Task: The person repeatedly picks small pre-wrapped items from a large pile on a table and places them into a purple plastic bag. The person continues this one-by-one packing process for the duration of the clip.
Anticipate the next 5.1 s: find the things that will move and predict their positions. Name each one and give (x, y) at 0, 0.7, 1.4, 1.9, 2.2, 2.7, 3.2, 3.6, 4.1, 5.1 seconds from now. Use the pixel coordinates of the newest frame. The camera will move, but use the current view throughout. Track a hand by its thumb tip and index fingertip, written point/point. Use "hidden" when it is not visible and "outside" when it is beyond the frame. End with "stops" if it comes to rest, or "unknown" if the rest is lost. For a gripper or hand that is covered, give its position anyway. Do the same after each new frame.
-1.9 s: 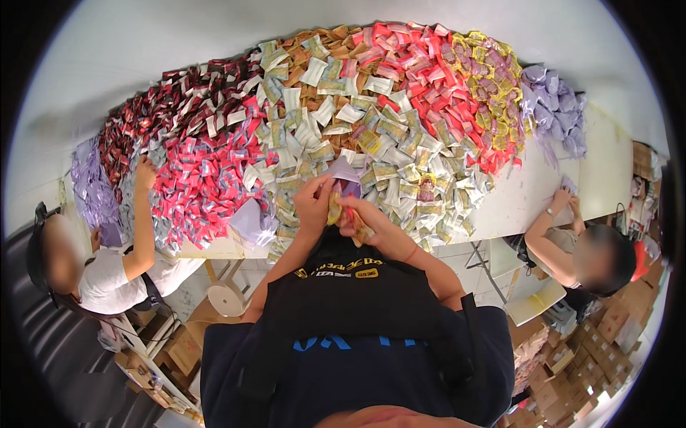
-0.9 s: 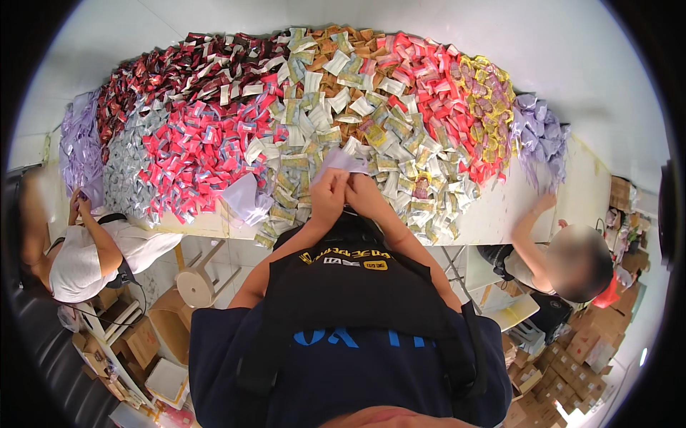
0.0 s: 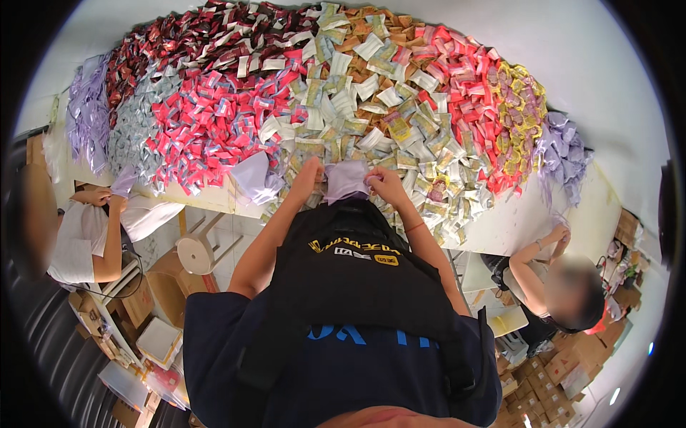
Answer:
purple drawstring bag: hidden hidden (247, 160) (283, 138) (299, 135) (302, 140) (300, 136) (301, 140) (359, 179) (361, 181)
bunch of wrapped snack packets: hidden hidden hidden (375, 121) (382, 129) (486, 117) (493, 81) (463, 112) (358, 188) hidden
left hand: (319, 163)/(325, 167) (297, 179)/(295, 196) (230, 149)/(226, 142) (270, 157)/(263, 158) (286, 145)/(280, 146) (287, 141)/(287, 131) (290, 147)/(292, 121) (291, 157)/(296, 132) (344, 196)/(360, 176) (341, 183)/(338, 163)
right hand: (369, 178)/(369, 180) (399, 186)/(403, 196) (394, 153)/(392, 135) (389, 138)/(382, 127) (386, 144)/(381, 133) (476, 115)/(478, 114) (486, 81)/(498, 81) (461, 114)/(461, 113) (357, 168)/(351, 166) (377, 176)/(380, 166)

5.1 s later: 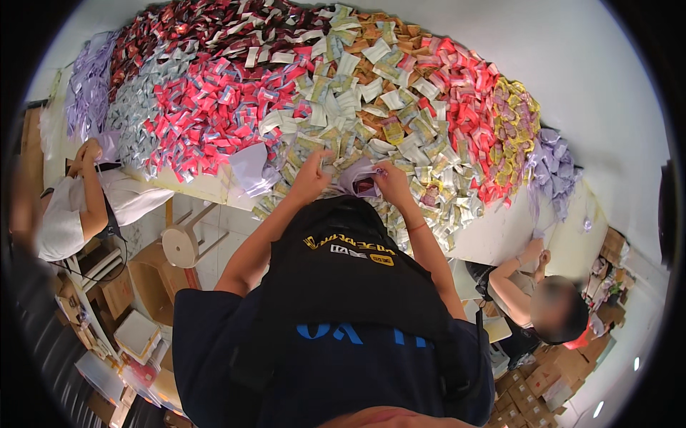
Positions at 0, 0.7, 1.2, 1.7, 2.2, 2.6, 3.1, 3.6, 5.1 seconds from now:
purple drawstring bag: (357, 179) (352, 175) (469, 184) hidden hidden hidden hidden hidden hidden
purple drawstring bag: hidden hidden (265, 153) (261, 147) (324, 134) (323, 132) (319, 128) (334, 138) (352, 148)
bunch of wrapped snack packets: hidden hidden hidden (454, 135) (414, 126) (424, 92) (391, 100) (383, 117) (507, 166)
left hand: (337, 179)/(336, 159) (322, 166)/(318, 178) (268, 168)/(255, 166) (255, 154)/(253, 160) (310, 142)/(307, 145) (315, 140)/(311, 144) (315, 140)/(310, 140) (322, 133)/(317, 138) (340, 132)/(336, 137)
right hand: (372, 175)/(376, 166) (386, 176)/(392, 193) (530, 205)/(519, 203) (452, 136)/(455, 131) (407, 127)/(418, 124) (417, 90)/(412, 90) (383, 100)/(389, 92) (379, 120)/(382, 110) (500, 167)/(505, 164)

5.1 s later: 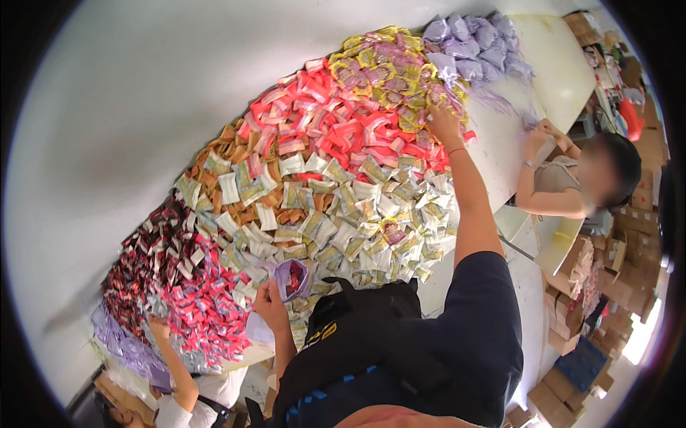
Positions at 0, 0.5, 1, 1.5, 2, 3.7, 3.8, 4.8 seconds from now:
purple drawstring bag: (292, 278) (289, 287) (313, 307) (313, 289) (314, 266) (403, 192) (422, 157) hidden
purple drawstring bag: hidden hidden hidden hidden hidden (275, 307) (276, 305) (287, 287)
bunch of wrapped snack packets: (435, 109) (322, 304) (321, 312) (325, 293) hidden hidden hidden hidden
left hand: (272, 281)/(275, 283) (292, 298)/(289, 293) (306, 311)/(305, 309) (313, 308)/(312, 304) (302, 280)/(308, 279) (286, 298)/(284, 308) (288, 300)/(283, 310) (282, 294)/(278, 298)
right hand: (430, 118)/(432, 109) (308, 290)/(308, 297) (317, 297)/(305, 300) (321, 301)/(323, 291) (338, 278)/(335, 254) (424, 225)/(433, 210) (440, 220)/(462, 194) (344, 144)/(344, 135)

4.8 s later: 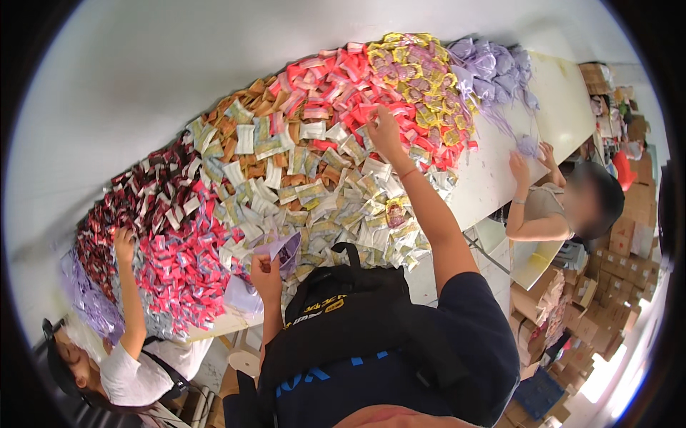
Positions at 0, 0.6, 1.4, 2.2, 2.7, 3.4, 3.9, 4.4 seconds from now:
purple drawstring bag: (282, 251) (298, 236) (304, 246) (306, 234) (312, 238) (313, 234) (305, 240) (309, 247)
bunch of wrapped snack packets: (375, 119) (426, 116) (333, 256) (317, 237) hidden hidden hidden hidden
left hand: (276, 258)/(271, 261) (290, 242)/(285, 238) (319, 266)/(319, 264) (302, 247)/(303, 248) (297, 246)/(299, 249) (298, 239)/(296, 239) (279, 236)/(283, 243) (253, 266)/(252, 274)
right hand: (365, 125)/(367, 116) (423, 114)/(427, 115) (313, 231)/(302, 237) (311, 245)/(312, 235) (333, 234)/(338, 225) (329, 245)/(336, 249) (331, 247)/(335, 254) (354, 224)/(363, 235)

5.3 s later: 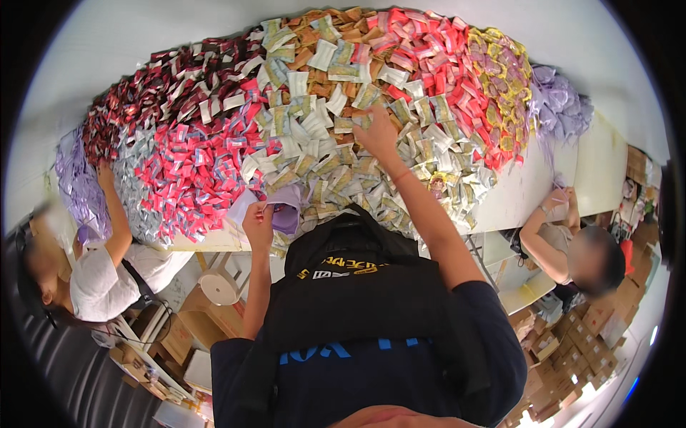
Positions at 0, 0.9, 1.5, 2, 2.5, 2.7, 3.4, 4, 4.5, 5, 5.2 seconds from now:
purple drawstring bag: (283, 209) (324, 181) (332, 180) (336, 184) (347, 187) (339, 183) (348, 181) (351, 186) (354, 186) (352, 188) (367, 198)
bunch of wrapped snack packets: (363, 119) (470, 107) (445, 140) (348, 199) (360, 194) (351, 195) hidden hidden hidden hidden hidden
left hand: (269, 207)/(268, 207) (300, 185)/(300, 183) (317, 176)/(313, 177) (334, 181)/(327, 184) (345, 186)/(338, 189) (353, 191)/(347, 194) (364, 191)/(359, 193) (339, 198)/(336, 182) (337, 201)/(331, 202) (273, 185)/(273, 198) (279, 186)/(289, 191)
right hand: (360, 126)/(367, 113) (464, 101)/(470, 102) (438, 145)/(440, 143) (345, 203)/(342, 193) (358, 197)/(354, 191) (345, 202)/(343, 196) (360, 194)/(360, 189) (372, 186)/(363, 162) (380, 184)/(385, 183) (420, 184)/(422, 190) (442, 190)/(436, 198)

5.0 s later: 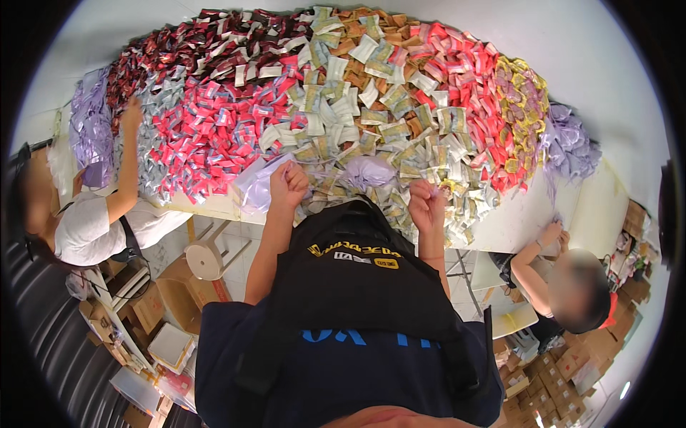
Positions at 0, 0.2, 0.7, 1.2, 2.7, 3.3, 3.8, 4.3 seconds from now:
purple drawstring bag: (368, 173) (380, 185) hidden hidden hidden hidden hidden hidden
purple drawstring bag: (268, 180) (268, 180) (290, 177) (337, 127) (395, 166) (365, 217) (368, 206) (366, 194)
bunch of wrapped snack packets: hidden hidden (381, 150) (410, 126) (515, 166) (378, 193) (373, 186) hidden
left hand: (289, 158)/(286, 170) (295, 161)/(304, 168) (271, 163)/(272, 177) (307, 163)/(301, 171) (326, 167)/(331, 144) (364, 208)/(382, 183) (364, 195)/(373, 171) (353, 190)/(360, 165)
right hand: (431, 183)/(433, 189) (452, 190)/(445, 197) (386, 163)/(377, 155) (407, 131)/(416, 129) (507, 174)/(503, 178) (378, 169)/(376, 170) (368, 191)/(374, 174) (363, 184)/(361, 177)

